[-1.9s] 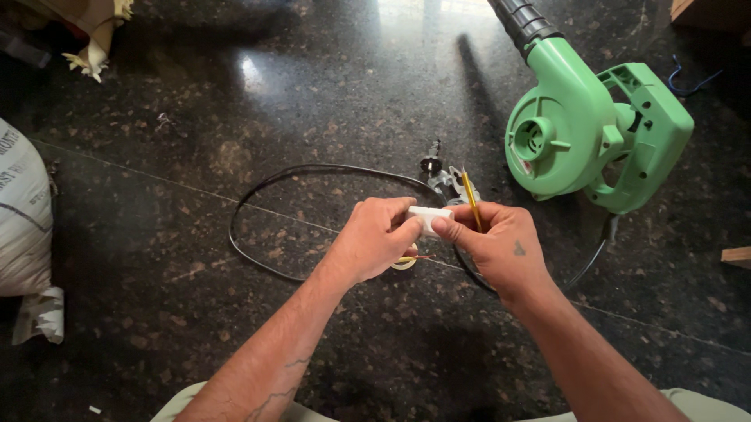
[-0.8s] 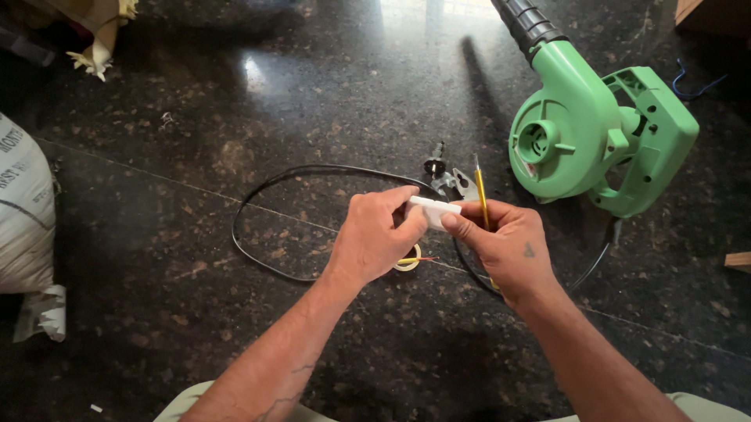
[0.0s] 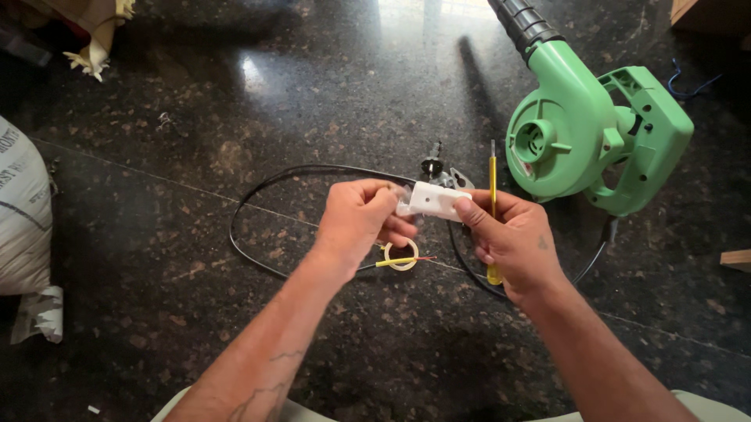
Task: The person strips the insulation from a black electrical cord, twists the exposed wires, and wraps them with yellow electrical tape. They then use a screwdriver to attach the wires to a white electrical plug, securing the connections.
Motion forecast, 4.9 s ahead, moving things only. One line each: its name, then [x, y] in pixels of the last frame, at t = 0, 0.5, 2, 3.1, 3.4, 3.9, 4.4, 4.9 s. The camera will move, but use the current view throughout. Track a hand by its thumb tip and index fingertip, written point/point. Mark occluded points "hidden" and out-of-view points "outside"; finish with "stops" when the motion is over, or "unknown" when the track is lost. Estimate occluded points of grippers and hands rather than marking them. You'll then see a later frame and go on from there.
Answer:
white two-pin plug: [426, 198] [426, 199] [420, 204] [383, 216] [384, 216] [386, 216] [388, 216] [384, 223]
white square socket connector: [454, 205] [454, 207] [448, 211] [389, 197] [391, 200] stops
yellow screwdriver: [493, 209] [490, 213] [468, 218] [414, 230] stops
clear plastic wrapper: [401, 200] [439, 292] [449, 298] stops
left hand: [392, 196]/[411, 199] [435, 285]/[436, 278] [425, 193]/[428, 210] [381, 170]/[405, 197] [392, 185]/[405, 214] [386, 178]/[403, 210] [384, 176]/[405, 205] [380, 174]/[405, 208]
right hand: [462, 204]/[456, 201] [462, 205]/[456, 205] [454, 205]/[436, 212] [441, 257]/[416, 230] [458, 260]/[421, 233] [453, 271]/[420, 236] [451, 261]/[422, 236] [452, 258]/[424, 229]

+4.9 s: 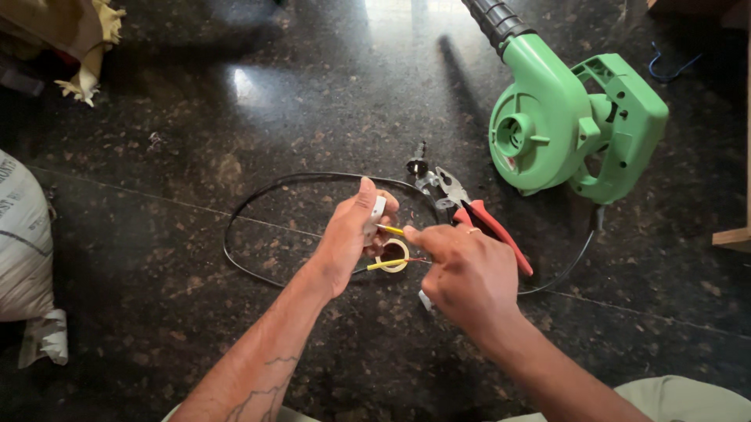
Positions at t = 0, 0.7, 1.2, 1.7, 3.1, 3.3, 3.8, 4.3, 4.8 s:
white square socket connector: [378, 206] [381, 191] [380, 186] [384, 188] [373, 204] [404, 218] [379, 191] stops
yellow screwdriver: [402, 233] [434, 210] [421, 217] [419, 217] [411, 237] [415, 232] [425, 217] [414, 230] [411, 227]
left hand: [363, 179]/[391, 211] [357, 163]/[401, 185] [367, 176]/[393, 173] [374, 178]/[396, 180] [391, 211]/[389, 200] [419, 219]/[417, 205] [353, 171]/[401, 186] [347, 170]/[395, 188] [362, 173]/[400, 189]
right hand: [439, 257]/[409, 230] [442, 224]/[441, 208] [428, 228]/[426, 211] [431, 230]/[424, 212] [430, 253]/[416, 239] [434, 238]/[420, 236] [430, 237]/[420, 199] [423, 248]/[403, 219] [429, 248]/[409, 220]

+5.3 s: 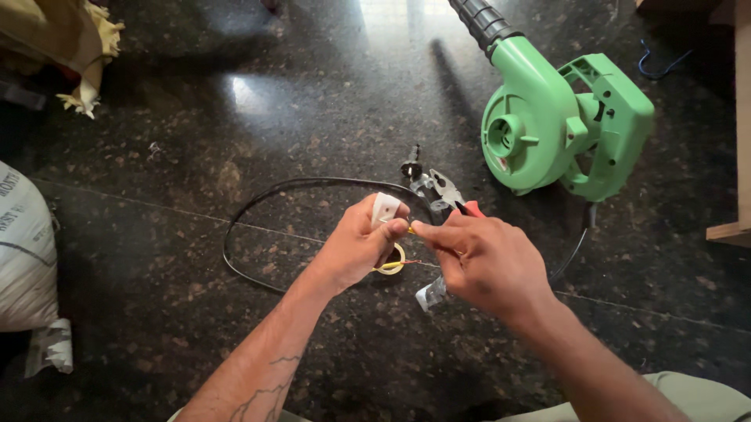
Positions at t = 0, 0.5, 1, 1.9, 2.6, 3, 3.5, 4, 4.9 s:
white square socket connector: [386, 209] [383, 204] [382, 203] [377, 204] [367, 202] [347, 201] [379, 215] [376, 212] [384, 216]
yellow screwdriver: [411, 231] [410, 228] [408, 229] hidden [414, 247] [389, 254] [409, 250] [393, 259] [411, 251]
left hand: [404, 220]/[404, 216] [403, 219]/[400, 211] [403, 218]/[398, 209] [397, 221]/[394, 211] [388, 200]/[383, 218] [392, 199]/[360, 222] [361, 181]/[388, 238] [360, 179]/[375, 232] [382, 179]/[394, 238]
right hand: [437, 245]/[416, 229] [438, 254]/[414, 226] [434, 255]/[415, 229] [428, 261]/[406, 230] [426, 256]/[404, 239] [395, 270]/[378, 244] [424, 260]/[400, 247] [400, 274]/[378, 248] [430, 258]/[402, 254]

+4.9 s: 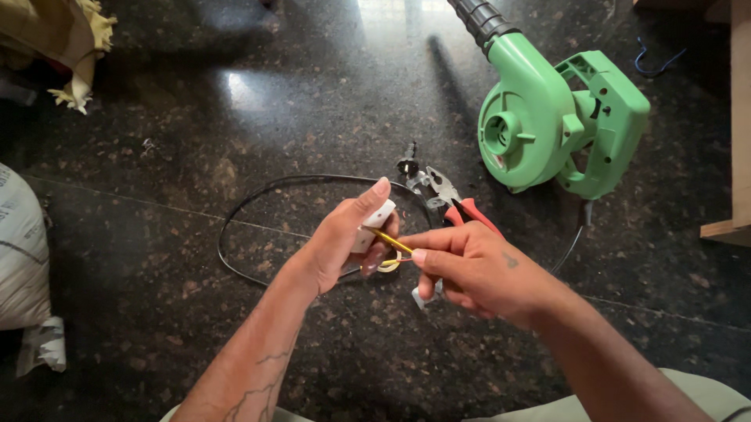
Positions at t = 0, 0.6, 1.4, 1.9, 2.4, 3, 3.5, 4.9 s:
white two-pin plug: [363, 239] [365, 234] [367, 228] [367, 230] [366, 232] [407, 224] [395, 220] [386, 216]
white square socket connector: [379, 215] [375, 205] [371, 200] [356, 202] [372, 202] [439, 220] [433, 226] [425, 228]
yellow screwdriver: [406, 250] [390, 253] [397, 246] [381, 259] [420, 223] [460, 205] [450, 206] [446, 208]
left hand: [376, 178]/[389, 237] [360, 178]/[379, 221] [347, 169]/[384, 216] [326, 183]/[370, 212] [341, 166]/[393, 219] [413, 204]/[412, 221] [417, 206]/[415, 224] [410, 208]/[407, 222]
right hand: [425, 257]/[397, 252] [395, 264]/[386, 280] [402, 259]/[399, 282] [382, 273]/[379, 285] [412, 244]/[424, 256] [434, 210]/[434, 221] [428, 213]/[417, 218] [420, 216]/[410, 223]

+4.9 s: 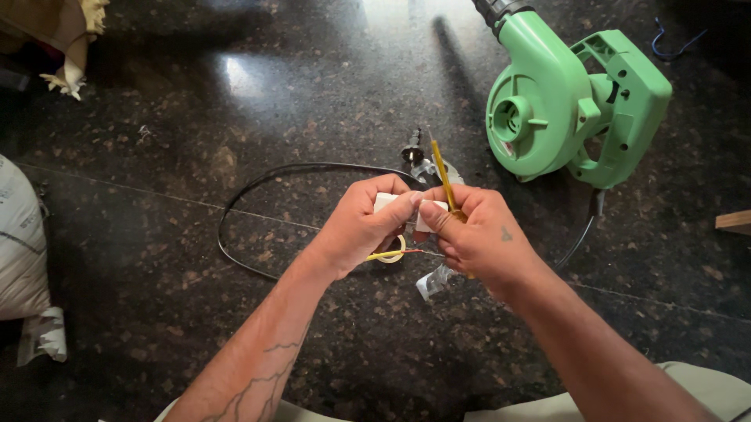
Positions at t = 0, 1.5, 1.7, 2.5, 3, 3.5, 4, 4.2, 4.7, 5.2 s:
white two-pin plug: [388, 205] [385, 181] [377, 180] [376, 179] [383, 179] [371, 176] [366, 174] [366, 173] [365, 175] [371, 181]
white square socket connector: [431, 217] [406, 324] [420, 323] [449, 319] [467, 316] stops
yellow screwdriver: [451, 197] [394, 315] [400, 313] [387, 277] [471, 187] [434, 198] [428, 203] [427, 202] [428, 205] [430, 213]
black power cord with yellow taped end: [312, 164] [298, 165] [296, 167] [301, 165] [306, 162] stops
left hand: [413, 197]/[410, 211] [374, 175]/[399, 166] [371, 173]/[391, 163] [380, 164]/[387, 165] [383, 174]/[391, 162] [383, 188]/[380, 160] [378, 185]/[374, 154] [376, 183]/[375, 154] [376, 178]/[380, 165] [374, 186]/[378, 171]
right hand: [424, 205]/[413, 213] [415, 333]/[408, 323] [437, 341]/[413, 321] [398, 293]/[411, 290] [447, 203]/[454, 200] [437, 214]/[437, 190] [433, 215]/[438, 199] [438, 211]/[437, 203] [433, 217]/[435, 200] [438, 201]/[438, 234]

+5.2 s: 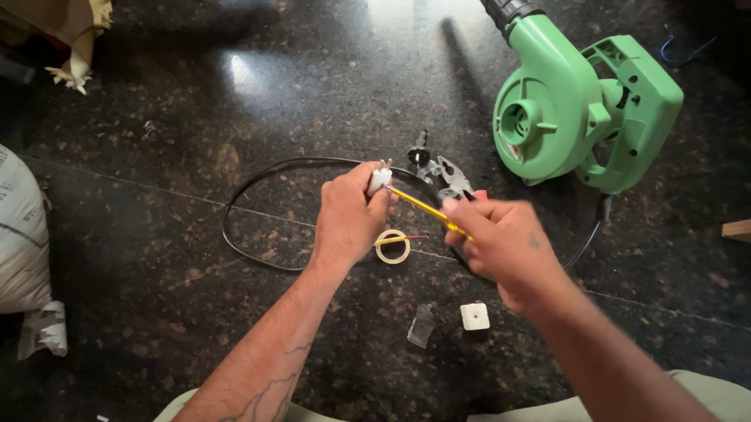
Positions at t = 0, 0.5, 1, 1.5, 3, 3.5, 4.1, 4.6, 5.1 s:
yellow screwdriver: [439, 215] [435, 221] [438, 222] [430, 213] [422, 229] [420, 229] [426, 229] [432, 227] [424, 221]
left hand: [383, 185]/[388, 171] [389, 188]/[393, 184] [384, 193]/[388, 194] [383, 183]/[389, 163] [384, 192]/[382, 181] [383, 197]/[382, 182] [376, 192]/[382, 185] [379, 193]/[387, 188] [374, 189]/[383, 181]
right hand: [448, 203]/[446, 235] [445, 223]/[446, 250] [438, 230]/[439, 230] [438, 217]/[448, 250] [433, 229]/[417, 244] [430, 234]/[413, 247] [425, 238]/[432, 250] [421, 233]/[436, 211] [423, 238]/[432, 226]

